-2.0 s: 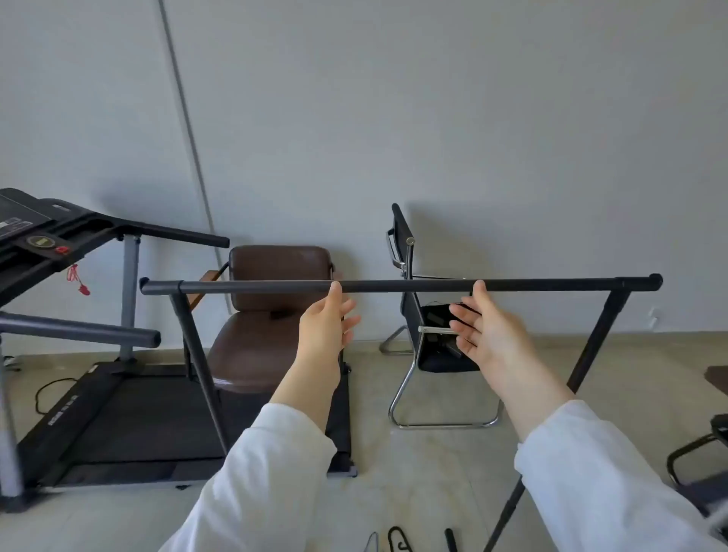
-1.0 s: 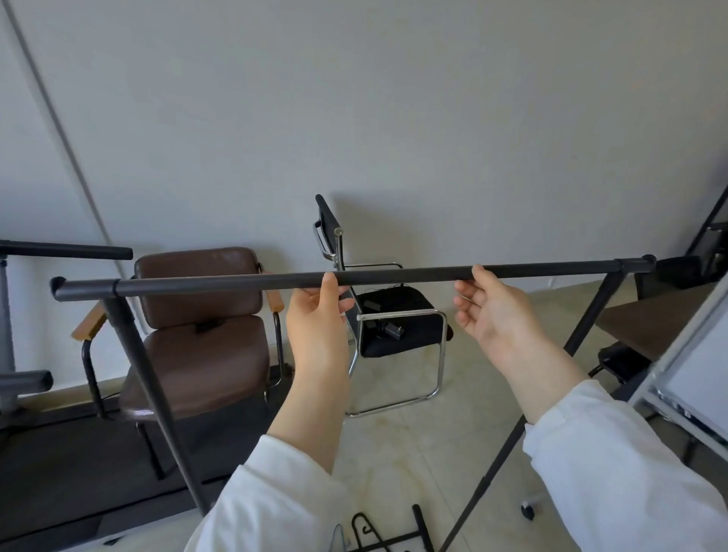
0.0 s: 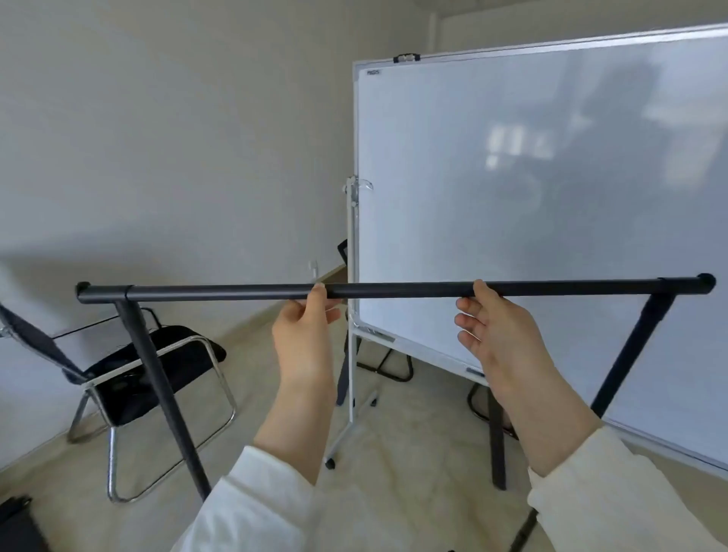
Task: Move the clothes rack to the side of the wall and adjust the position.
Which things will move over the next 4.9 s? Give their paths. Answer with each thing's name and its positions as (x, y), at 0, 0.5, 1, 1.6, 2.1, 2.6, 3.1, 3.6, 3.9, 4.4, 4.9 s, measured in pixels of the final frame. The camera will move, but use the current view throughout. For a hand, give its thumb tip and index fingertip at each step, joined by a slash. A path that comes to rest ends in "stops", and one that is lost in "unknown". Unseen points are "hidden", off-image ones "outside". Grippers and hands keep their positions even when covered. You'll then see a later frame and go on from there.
black metal clothes rack: (392, 290) outside hidden hidden hidden hidden hidden hidden hidden hidden hidden
left hand: (320, 286)/(333, 300) (633, 302)/(654, 318) outside unknown
right hand: (476, 280)/(464, 292) outside unknown

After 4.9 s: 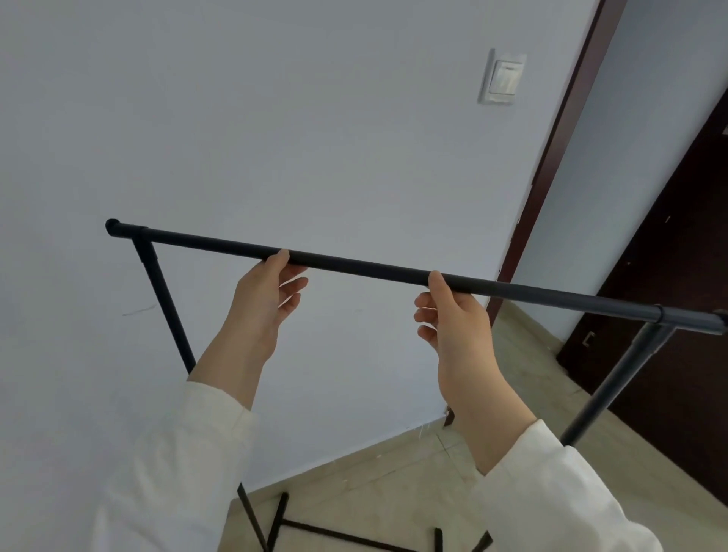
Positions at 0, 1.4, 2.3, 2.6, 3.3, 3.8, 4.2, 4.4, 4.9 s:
black metal clothes rack: (370, 270) (404, 276) (373, 231) (390, 230) (400, 221) (398, 220) (406, 226) (453, 214) (525, 339)
left hand: (285, 251)/(297, 253) (622, 302)/(608, 292) (537, 210)/(527, 209) (540, 207)/(530, 207) (538, 199)/(528, 199) (530, 197)/(521, 197) (534, 201)/(525, 199) (551, 199)/(543, 190) (674, 470)/(686, 479)
right hand: (432, 271)/(420, 286) (576, 414)/(577, 404) (517, 301)/(514, 293) (518, 287)/(514, 282) (514, 274)/(509, 270) (509, 275)/(504, 269) (516, 278)/(511, 272) (548, 284)/(544, 281) outside

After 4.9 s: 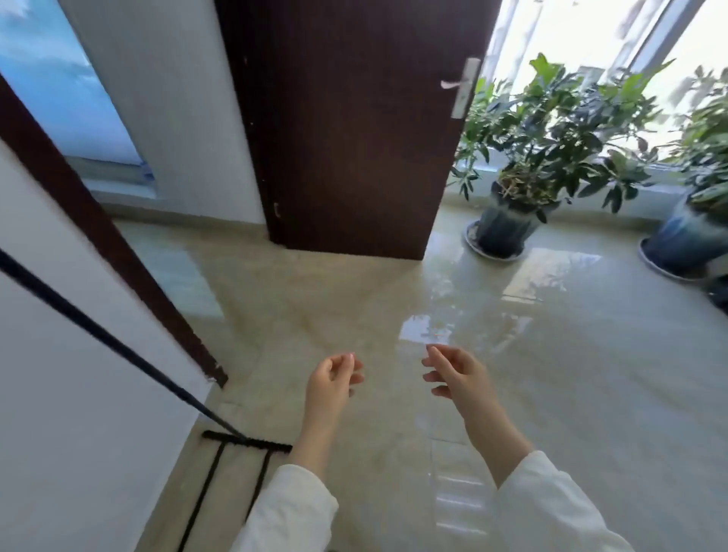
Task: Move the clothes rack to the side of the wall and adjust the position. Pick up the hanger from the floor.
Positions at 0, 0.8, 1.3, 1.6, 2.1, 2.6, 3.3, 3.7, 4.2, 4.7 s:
left hand: (349, 356)/(357, 362) outside outside outside outside outside outside outside outside outside
right hand: (428, 348)/(424, 346) outside outside outside outside outside outside outside outside outside

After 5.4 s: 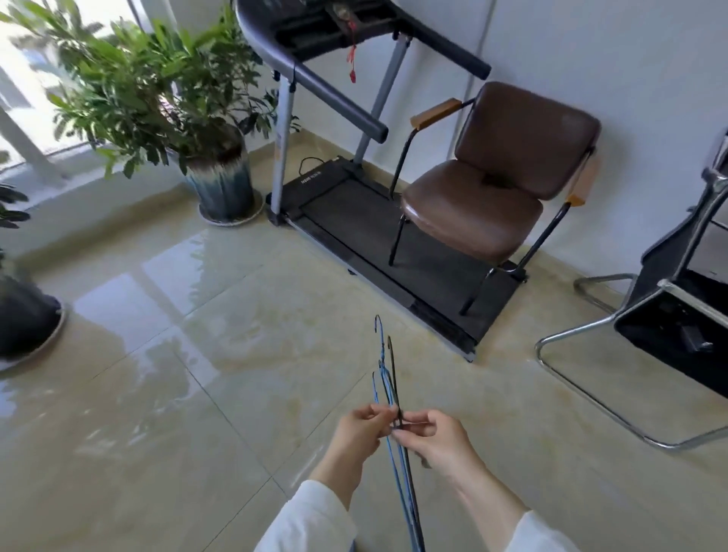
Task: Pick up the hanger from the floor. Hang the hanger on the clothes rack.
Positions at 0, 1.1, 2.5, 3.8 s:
blue wire hanger: (390, 432) outside hidden hidden
black plastic hanger: (404, 444) outside hidden hidden
left hand: (395, 409)/(395, 417) outside unknown
right hand: (395, 434)/(402, 420) outside unknown

